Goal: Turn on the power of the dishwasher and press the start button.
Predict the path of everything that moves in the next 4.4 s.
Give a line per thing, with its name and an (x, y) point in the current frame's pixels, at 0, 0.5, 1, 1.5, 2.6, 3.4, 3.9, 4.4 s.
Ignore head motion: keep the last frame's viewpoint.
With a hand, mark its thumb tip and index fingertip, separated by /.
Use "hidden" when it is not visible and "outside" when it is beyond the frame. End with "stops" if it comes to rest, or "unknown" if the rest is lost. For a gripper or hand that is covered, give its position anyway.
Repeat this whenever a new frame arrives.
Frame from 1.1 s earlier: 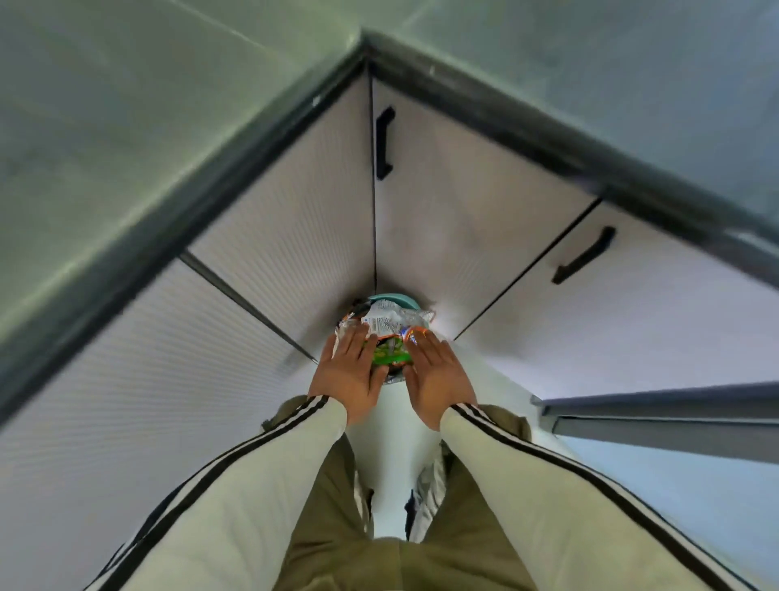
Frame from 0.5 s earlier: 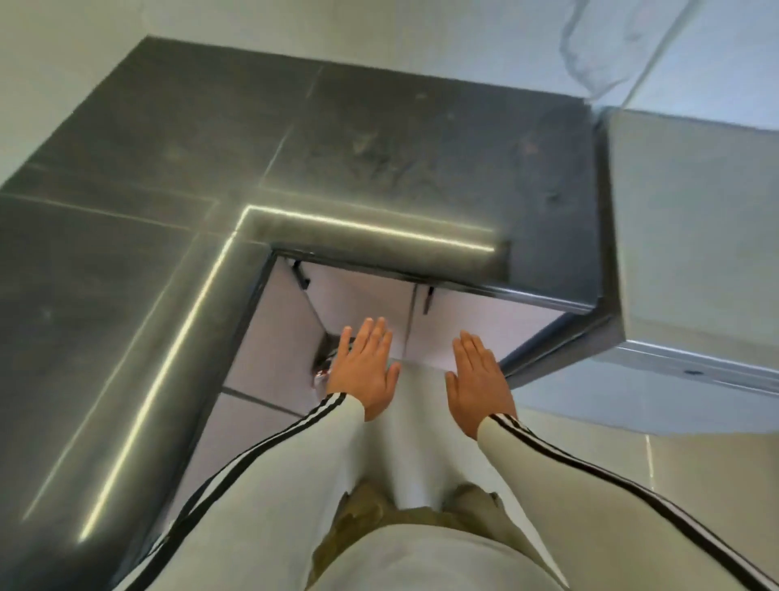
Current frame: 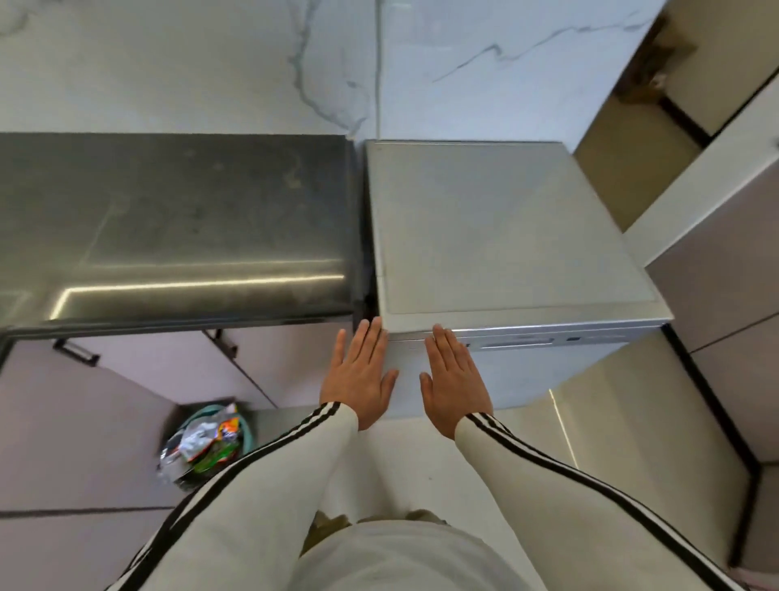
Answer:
left hand: (394, 365)/(381, 327) (443, 291)/(427, 262) (426, 240)/(409, 213) (427, 224)/(409, 202) (426, 225)/(411, 204) (423, 356)/(410, 316) (413, 363)/(410, 318) (421, 355)/(406, 323)
right hand: (425, 370)/(433, 332) (465, 285)/(469, 255) (426, 147)/(430, 118) (380, 29)/(391, 7) (454, 219)/(455, 218) (506, 332)/(495, 304) (496, 356)/(495, 303) (478, 349)/(494, 314)

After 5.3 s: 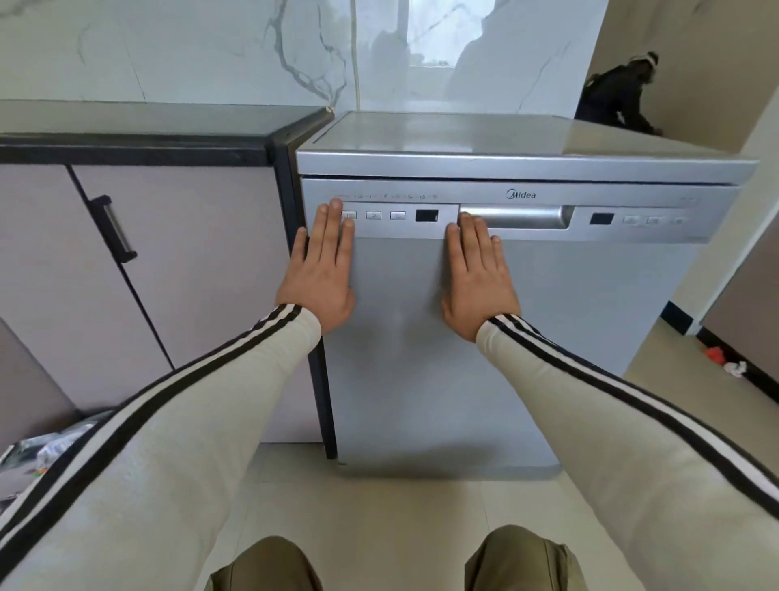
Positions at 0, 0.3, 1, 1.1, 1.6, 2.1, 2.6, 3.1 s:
left hand: (340, 287)/(341, 220) (338, 280)/(342, 220) (330, 273)/(340, 218) (331, 276)/(341, 219) (334, 281)/(340, 219) (339, 282)/(342, 220) stops

